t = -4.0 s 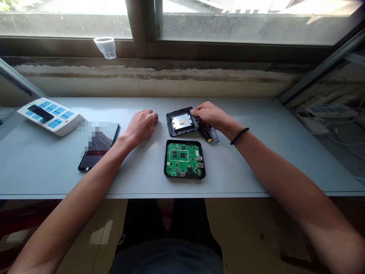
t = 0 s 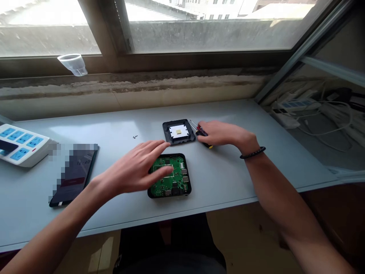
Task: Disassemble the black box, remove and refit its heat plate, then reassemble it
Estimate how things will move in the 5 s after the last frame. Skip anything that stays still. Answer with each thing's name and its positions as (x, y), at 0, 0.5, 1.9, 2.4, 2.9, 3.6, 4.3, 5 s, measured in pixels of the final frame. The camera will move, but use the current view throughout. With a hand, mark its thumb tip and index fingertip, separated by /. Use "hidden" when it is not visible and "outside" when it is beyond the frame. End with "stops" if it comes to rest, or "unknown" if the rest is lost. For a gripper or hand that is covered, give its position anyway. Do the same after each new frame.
green circuit board: (169, 176) (169, 176) (169, 176) (169, 176) (169, 176) (170, 169) (172, 168) (172, 162)
left hand: (173, 169)/(169, 146) (166, 197)/(169, 152) (155, 149)/(156, 154) (155, 151)/(157, 154) (169, 178)/(169, 151) (163, 189)/(168, 147) (168, 195)/(169, 141) (159, 147)/(159, 148)
right hand: (198, 138)/(204, 136) (204, 134)/(210, 134) (187, 165)/(195, 164) (186, 165)/(196, 166) (187, 167)/(196, 161) (190, 168)/(195, 159) (192, 165)/(202, 168) unknown

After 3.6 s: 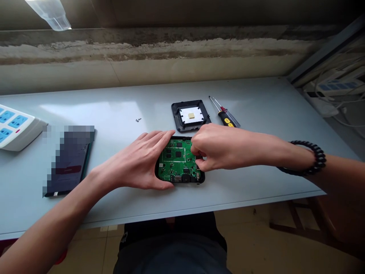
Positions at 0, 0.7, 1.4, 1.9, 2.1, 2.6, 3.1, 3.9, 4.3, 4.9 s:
green circuit board: (180, 159) (181, 158) (183, 152) (182, 151) (181, 151) (177, 152) (180, 152) (183, 142) (184, 143) (182, 141)
left hand: (171, 182)/(179, 134) (179, 193)/(182, 127) (169, 134)/(169, 135) (167, 130)/(166, 129) (165, 128)/(165, 129) (161, 126)/(161, 125) (164, 124)/(164, 128) (170, 164)/(170, 121) (171, 162)/(168, 121) (171, 157)/(166, 118)
right hand: (205, 160)/(215, 151) (209, 156)/(223, 162) unknown

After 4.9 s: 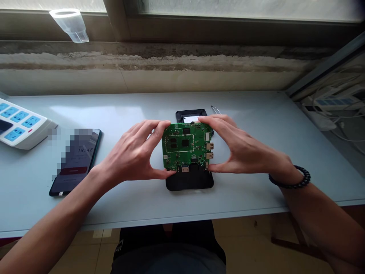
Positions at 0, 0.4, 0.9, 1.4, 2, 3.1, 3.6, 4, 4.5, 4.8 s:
green circuit board: (186, 148) (185, 144) (184, 146) (183, 146) (183, 145) (186, 150) (195, 143) (193, 136) (194, 137) (192, 148)
left hand: (174, 163)/(173, 126) (175, 161)/(171, 123) (174, 163)/(170, 127) (172, 164)/(173, 126) (173, 163)/(176, 122) (176, 174)/(177, 125) (180, 144)/(176, 153) (171, 123)/(175, 139) (175, 132)/(176, 144) (185, 170)/(181, 141)
right hand: (202, 163)/(195, 120) (202, 161)/(199, 117) (202, 170)/(196, 119) (200, 167)/(194, 122) (199, 164)/(193, 120) (206, 172)/(193, 123) (220, 155)/(205, 151) (216, 137)/(199, 147) (223, 143)/(199, 147) (225, 177)/(190, 137)

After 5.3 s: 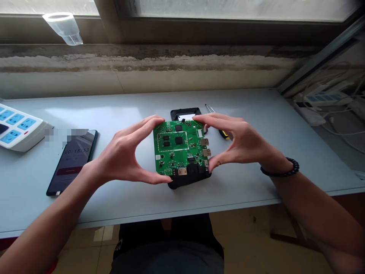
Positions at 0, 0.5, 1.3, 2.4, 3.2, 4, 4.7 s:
green circuit board: (180, 148) (181, 149) (184, 146) (181, 149) (192, 148) (185, 146) (184, 149)
left hand: (167, 178)/(169, 122) (165, 177)/(168, 124) (171, 169)/(172, 138) (177, 187)/(170, 112) (180, 186)/(178, 130) (176, 171)/(174, 126) (177, 171)/(175, 128)
right hand: (202, 170)/(186, 121) (203, 169)/(186, 121) (211, 166)/(189, 135) (203, 170)/(188, 121) (232, 173)/(201, 111) (212, 167)/(193, 114) (210, 156)/(189, 117)

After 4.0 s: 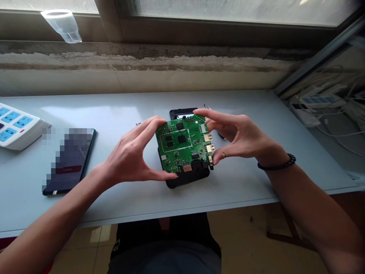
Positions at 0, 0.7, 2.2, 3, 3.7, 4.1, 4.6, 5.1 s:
green circuit board: (184, 145) (183, 148) (181, 143) (175, 143) (177, 149) (178, 152) (178, 150) (164, 127)
left hand: (175, 170)/(173, 125) (175, 171)/(174, 127) (172, 165)/(169, 115) (175, 167)/(167, 123) (174, 172)/(172, 127) (175, 175)/(176, 129) (175, 173)/(173, 128) (165, 157)/(153, 109)
right hand: (210, 166)/(192, 113) (208, 155)/(188, 117) (201, 141)/(188, 115) (198, 141)/(200, 123) (202, 147)/(196, 147) (202, 149)/(197, 148) (205, 144)/(200, 149) (200, 159)/(201, 156)

